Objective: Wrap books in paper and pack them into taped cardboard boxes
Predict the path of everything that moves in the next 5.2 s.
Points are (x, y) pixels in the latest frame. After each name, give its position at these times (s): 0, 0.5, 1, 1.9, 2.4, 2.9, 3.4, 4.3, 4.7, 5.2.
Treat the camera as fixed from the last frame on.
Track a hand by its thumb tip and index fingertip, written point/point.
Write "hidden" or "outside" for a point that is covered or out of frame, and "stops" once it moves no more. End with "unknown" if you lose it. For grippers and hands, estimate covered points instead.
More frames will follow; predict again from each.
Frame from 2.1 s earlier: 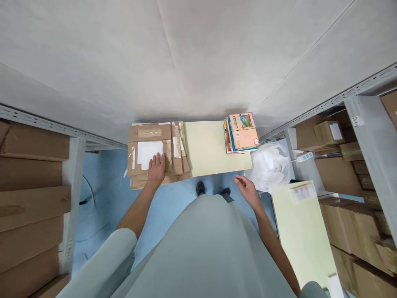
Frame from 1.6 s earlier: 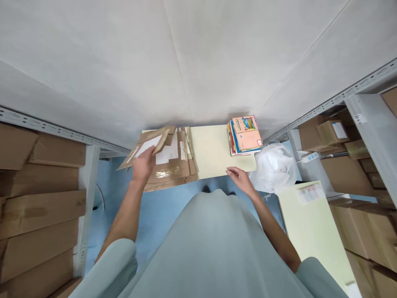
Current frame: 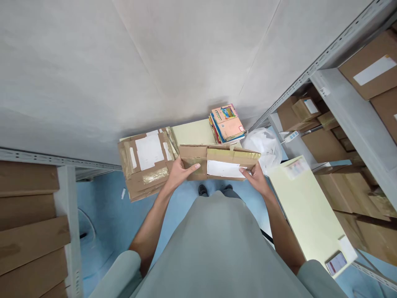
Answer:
small cardboard box with white label: (218, 163) (226, 168) (236, 168) (307, 182) (322, 201) (310, 200) (318, 201) (318, 201) (325, 203) (327, 204)
left hand: (200, 163)/(194, 155) (208, 159)/(202, 151) unknown
right hand: (241, 168)/(245, 155) (250, 173)/(253, 163) (260, 180)/(258, 177) (346, 206)/(335, 192) (356, 227)/(343, 217) (340, 218)/(329, 216) (348, 222)/(338, 220) (344, 216)/(337, 215) (355, 221)/(346, 217) (361, 219)/(351, 216)

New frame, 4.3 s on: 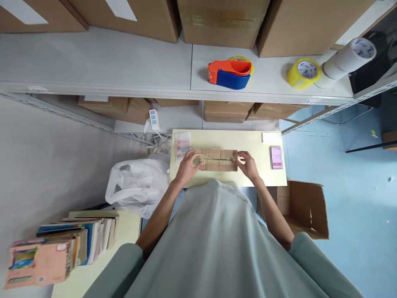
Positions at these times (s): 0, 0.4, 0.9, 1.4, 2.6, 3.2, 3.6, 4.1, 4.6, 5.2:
orange and blue tape dispenser: (230, 73) (230, 73) (230, 73) (228, 74) (213, 139) (208, 155) (208, 158) (213, 153) (205, 153) (210, 158)
left hand: (203, 162)/(202, 155) (207, 159)/(205, 154) (206, 157)/(207, 152) (196, 106)/(200, 100) (172, 144)/(176, 135) (180, 149)/(185, 153) (189, 156)/(193, 161) (197, 153)/(199, 157) unknown
right hand: (233, 158)/(233, 157) (239, 155)/(237, 153) (238, 150)/(237, 149) (224, 86)/(234, 70) (208, 155)/(214, 137) (205, 163)/(214, 148) (205, 162)/(221, 156) (206, 155)/(226, 154) (198, 155)/(217, 155) (203, 160)/(221, 157)

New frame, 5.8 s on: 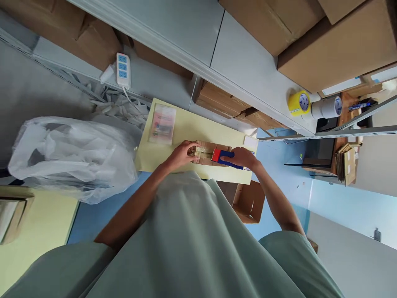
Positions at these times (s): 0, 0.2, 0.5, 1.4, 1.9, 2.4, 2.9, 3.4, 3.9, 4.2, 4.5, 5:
small cardboard box with white label: (208, 153) (213, 153) (216, 152) (219, 155) (219, 153) (220, 153) (216, 154) (216, 154) (216, 154) (216, 154) (215, 152) (218, 143)
orange and blue tape dispenser: (226, 157) (225, 158) (225, 158) (256, 168) (242, 164) (247, 156) (254, 146) (264, 82) (259, 80) stops
left hand: (199, 158)/(200, 148) (198, 156)/(194, 142) (200, 150)/(196, 146) (198, 147)/(196, 147) (200, 145)/(197, 147) (203, 144)/(200, 146) (223, 133)/(224, 128) (267, 96)/(271, 95) (203, 136)/(205, 130) (200, 150)/(196, 150) (201, 150)/(196, 156) (198, 153)/(197, 150)
right hand: (221, 159)/(232, 161) (220, 158)/(228, 156) (221, 157)/(227, 154) (251, 168)/(257, 173) (240, 163)/(244, 164) unknown

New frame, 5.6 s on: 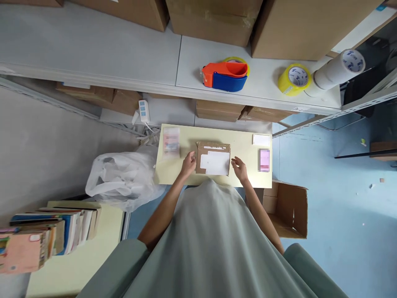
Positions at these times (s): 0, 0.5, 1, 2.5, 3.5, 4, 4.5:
small cardboard box with white label: (213, 158) (215, 147) (214, 152) (211, 151) (209, 150) (224, 152) (224, 152)
book wrapped in translucent white paper: (171, 142) (171, 142) (171, 142) (171, 142) (173, 139) (200, 139) (218, 140)
left hand: (196, 159)/(197, 152) (199, 150)/(197, 150) (199, 156)/(188, 146) (193, 156)/(188, 146) (173, 145)/(167, 144) (199, 148)/(189, 144) (213, 149)/(203, 146)
right hand: (231, 160)/(232, 157) (234, 157)/(232, 155) (237, 155)/(233, 157) (228, 151)/(229, 142) (223, 159)/(223, 156) (209, 149)/(209, 142) (232, 152)/(230, 146)

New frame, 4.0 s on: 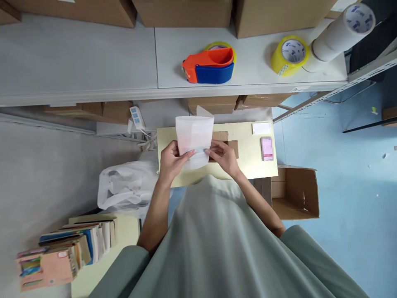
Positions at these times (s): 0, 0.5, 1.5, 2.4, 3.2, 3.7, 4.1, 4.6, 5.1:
small cardboard box with white label: (223, 147) (223, 147) (215, 151) (211, 148) (211, 145) (212, 148) (211, 150) (215, 155) (214, 155)
book wrapped in translucent white paper: (195, 141) (213, 139) (216, 137) (211, 149) (211, 149) (211, 149) hidden hidden hidden
left hand: (195, 151)/(184, 147) (210, 149)/(199, 147) (201, 147)/(204, 146) (193, 151)/(183, 144) (203, 157)/(193, 142) (200, 149)/(195, 128) (198, 152)/(199, 150) (201, 158)/(200, 153) (192, 150)/(194, 146)
right hand: (205, 151)/(205, 142) (230, 149)/(229, 142) (236, 149)/(235, 149) (236, 150)/(236, 149) (224, 156)/(224, 150) (224, 143)/(229, 130) (226, 151)/(225, 147) (231, 155)/(230, 152) (233, 143)/(233, 142)

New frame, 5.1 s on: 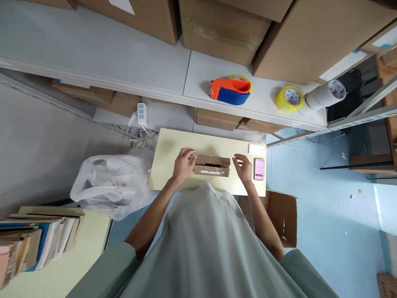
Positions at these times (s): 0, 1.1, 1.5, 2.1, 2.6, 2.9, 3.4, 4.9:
small cardboard box with white label: (212, 166) (212, 166) (212, 166) (212, 166) (212, 166) (212, 166) (205, 163) (214, 166)
orange and blue tape dispenser: (231, 89) (218, 127) (212, 159) (205, 171) (210, 181) (205, 170) (195, 165) (222, 171)
left hand: (195, 155)/(198, 152) (175, 148)/(181, 147) (174, 164)/(179, 154) (172, 170)/(176, 171) (184, 168)/(189, 170) (187, 163)/(189, 165) (197, 160)/(198, 163) (203, 172)/(204, 163)
right hand: (234, 156)/(233, 156) (213, 138)/(225, 127) (206, 171)/(216, 159) (202, 183)/(211, 167) (206, 186)/(221, 185) (200, 174)/(219, 175) (187, 166)/(207, 168) (218, 173)/(232, 175)

